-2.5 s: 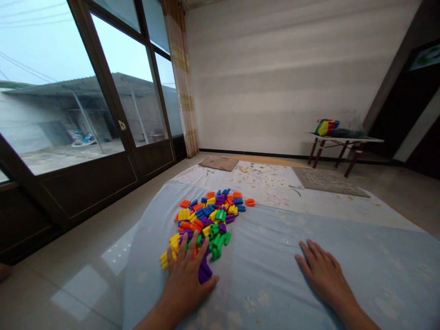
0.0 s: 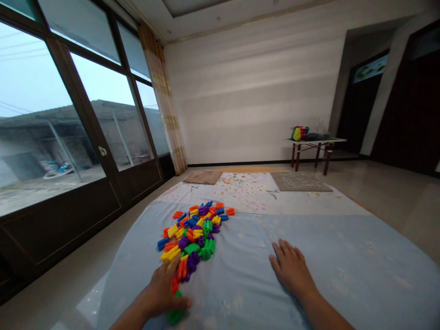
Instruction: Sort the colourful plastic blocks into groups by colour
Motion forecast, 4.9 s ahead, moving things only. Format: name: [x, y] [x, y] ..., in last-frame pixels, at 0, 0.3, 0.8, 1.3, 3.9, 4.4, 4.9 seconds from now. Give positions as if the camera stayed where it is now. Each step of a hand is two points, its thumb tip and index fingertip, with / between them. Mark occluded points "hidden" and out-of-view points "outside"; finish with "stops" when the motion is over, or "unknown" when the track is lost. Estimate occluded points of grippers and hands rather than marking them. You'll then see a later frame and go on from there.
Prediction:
pile of colourful plastic blocks: [193, 236] [193, 234] [198, 228] [191, 227] [191, 237] stops
left hand: [186, 304]/[177, 260] [174, 300]/[176, 260] [193, 248]/[192, 244] [216, 256]/[220, 238] [151, 262]/[147, 253] unknown
right hand: [271, 257]/[274, 245] [270, 257]/[272, 244] [271, 257]/[272, 245] [271, 258]/[273, 247] [268, 267]/[271, 248] [251, 294]/[242, 271] [247, 300]/[239, 277]

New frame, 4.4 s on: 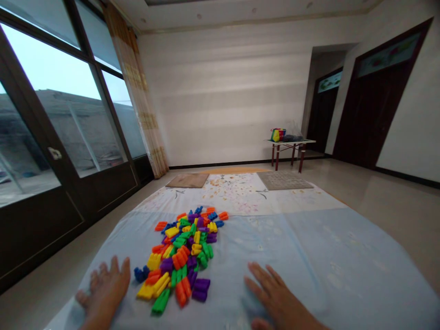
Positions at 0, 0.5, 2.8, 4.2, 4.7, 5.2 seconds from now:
right hand: [256, 309]/[244, 284] [254, 317]/[242, 291] [258, 264]/[253, 253] stops

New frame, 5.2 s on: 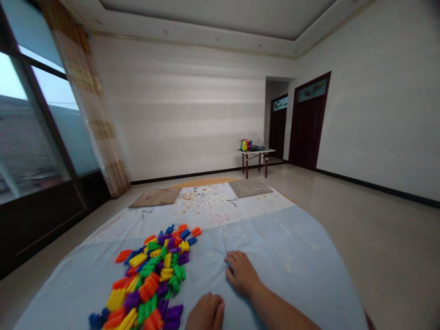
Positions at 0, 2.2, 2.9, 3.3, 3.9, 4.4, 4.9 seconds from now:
right hand: [228, 270]/[224, 262] [233, 270]/[226, 267] [233, 271]/[226, 267] [234, 271]/[227, 267] [233, 271]/[227, 266] [221, 268]/[216, 264] outside/[89, 321]

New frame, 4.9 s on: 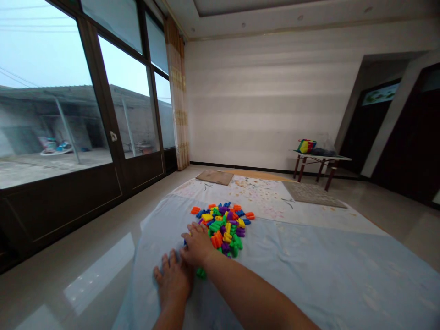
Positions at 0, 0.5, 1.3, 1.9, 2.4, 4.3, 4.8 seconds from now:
pile of colourful plastic blocks: [220, 228] [226, 234] [238, 233] [242, 238] [240, 237] [238, 243] [247, 242]
left hand: [186, 264]/[184, 252] [187, 261]/[184, 249] [188, 257]/[182, 247] [188, 257]/[182, 247] [187, 256]/[181, 246] [213, 204]/[210, 204] [234, 216]/[235, 216]
right hand: [181, 250]/[183, 236] [207, 249]/[208, 237] [200, 270]/[199, 257] [239, 262]/[238, 254] [255, 242]/[251, 236] [279, 235]/[274, 235] [279, 235]/[275, 234]

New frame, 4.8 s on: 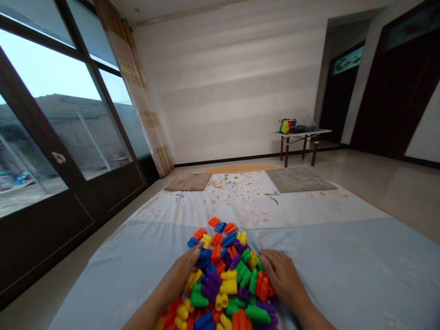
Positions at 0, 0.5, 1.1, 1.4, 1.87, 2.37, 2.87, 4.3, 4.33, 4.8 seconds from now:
pile of colourful plastic blocks: [222, 280] [233, 276] [222, 296] [218, 307] [212, 316] [217, 313] [215, 321] [220, 320] [221, 319] [216, 327]
right hand: [261, 261]/[258, 256] [262, 258]/[258, 255] [262, 257]/[257, 256] [261, 261]/[255, 252] [240, 289]/[234, 265] [217, 249]/[224, 237] [203, 272]/[203, 272] [225, 243]/[226, 239] [227, 245]/[228, 243] [224, 245]/[221, 242]

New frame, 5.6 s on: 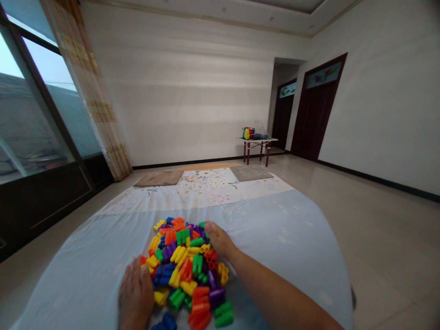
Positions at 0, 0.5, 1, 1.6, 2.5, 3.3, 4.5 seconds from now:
pile of colourful plastic blocks: [184, 266] [183, 270] [182, 269] [179, 267] [173, 257] [177, 259] [177, 252]
left hand: [146, 276]/[146, 261] [135, 273]/[135, 264] unknown
right hand: [205, 226]/[202, 223] [213, 245]/[214, 234] [194, 231]/[194, 223] outside/[208, 269] [184, 241]/[186, 222] [195, 316]/[188, 271] [194, 252]/[204, 230]

